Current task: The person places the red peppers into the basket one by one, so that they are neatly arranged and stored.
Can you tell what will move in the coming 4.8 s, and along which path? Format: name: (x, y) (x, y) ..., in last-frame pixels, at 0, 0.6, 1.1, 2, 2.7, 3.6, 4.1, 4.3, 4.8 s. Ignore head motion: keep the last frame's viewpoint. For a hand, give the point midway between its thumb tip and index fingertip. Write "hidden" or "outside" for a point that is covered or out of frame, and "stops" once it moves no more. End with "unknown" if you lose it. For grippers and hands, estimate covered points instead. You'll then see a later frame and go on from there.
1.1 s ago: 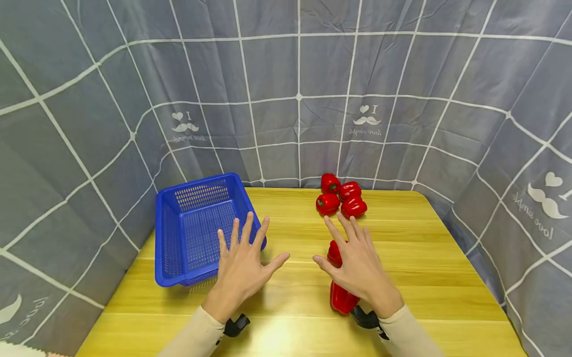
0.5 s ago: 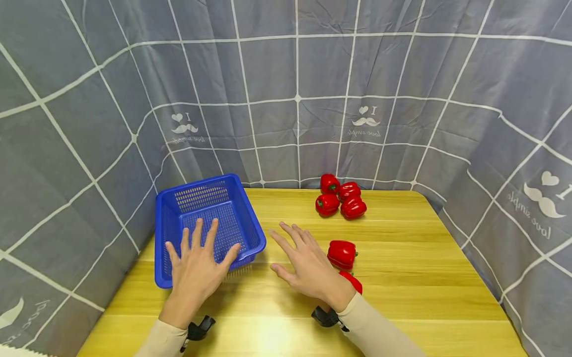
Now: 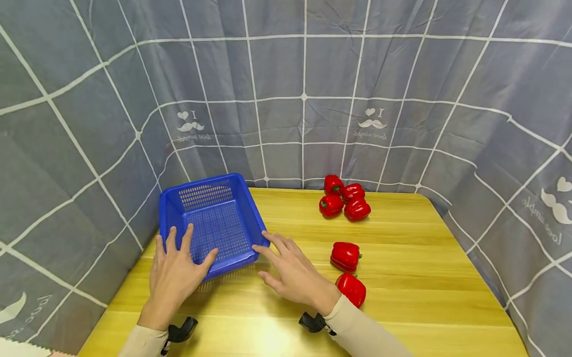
blue plastic basket: (213, 229) (239, 228) (262, 230) (272, 228) stops
red bell pepper: (351, 291) (351, 291) (351, 291) (351, 291) (351, 291) (347, 290) (348, 280) (348, 273) (338, 240)
left hand: (200, 238) (214, 241) (226, 241) (236, 240) stops
right hand: (252, 260) (272, 270) (297, 275) (315, 267) (348, 280) (344, 287) (344, 279) (343, 272) (334, 239)

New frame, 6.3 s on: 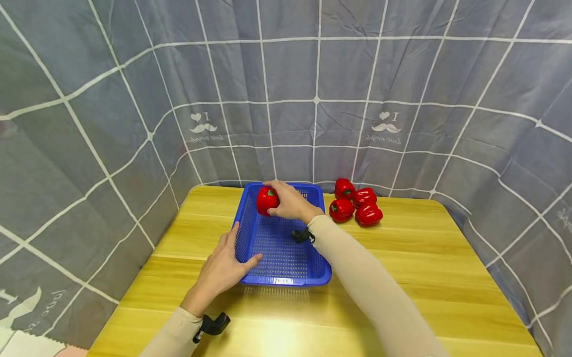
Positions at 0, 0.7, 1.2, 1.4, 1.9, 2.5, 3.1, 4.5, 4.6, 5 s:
right hand: (262, 197) (255, 203) (270, 197) (284, 197) (324, 215) (346, 245) (352, 255) (353, 260) stops

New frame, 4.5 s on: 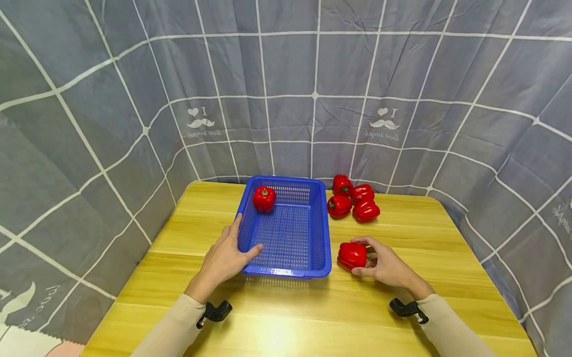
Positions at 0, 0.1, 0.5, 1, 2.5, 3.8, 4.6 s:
red bell pepper: (352, 256) (353, 256) (352, 256) (352, 252) (346, 228) (312, 200) (294, 190)
right hand: (349, 257) (350, 256) (349, 256) (349, 251) (344, 225) (310, 198) (293, 188)

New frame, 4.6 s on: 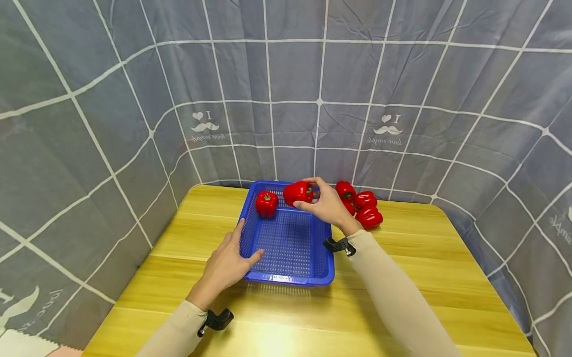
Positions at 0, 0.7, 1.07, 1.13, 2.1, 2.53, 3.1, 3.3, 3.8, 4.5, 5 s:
red bell pepper: (299, 194) (292, 195) (291, 200) (290, 201) (288, 206) stops
right hand: (296, 192) (288, 194) (287, 197) (287, 198) (285, 204) (287, 204) (289, 203) (290, 201) (294, 198) (303, 197) (320, 197)

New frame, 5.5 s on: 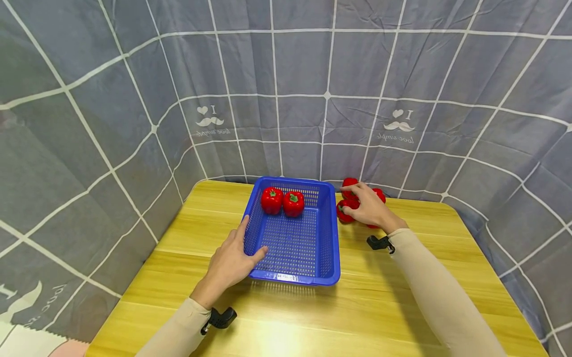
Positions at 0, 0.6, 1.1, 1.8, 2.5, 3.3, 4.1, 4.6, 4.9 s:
red bell pepper: (348, 211) (348, 211) (348, 211) (348, 212) (349, 211) (351, 206) (351, 200) (346, 195) (342, 194)
right hand: (340, 198) (341, 205) (341, 208) (343, 209) (344, 208) (346, 204) (347, 198) (340, 193) (336, 192)

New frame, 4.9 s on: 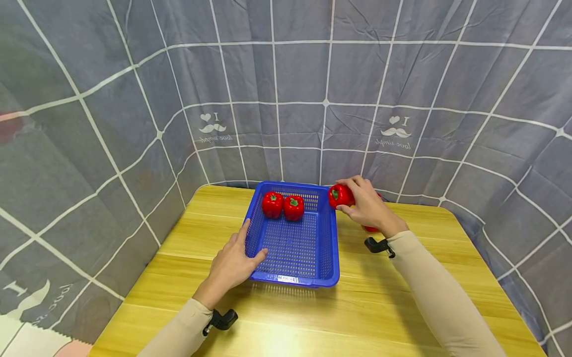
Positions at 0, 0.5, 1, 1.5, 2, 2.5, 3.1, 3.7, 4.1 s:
red bell pepper: (341, 196) (333, 196) (323, 197) (313, 198) (301, 198) (290, 200) (278, 209) (273, 214) (271, 215)
right hand: (335, 195) (328, 195) (319, 196) (309, 196) (297, 195) (284, 196) (273, 208) (269, 212) (267, 214)

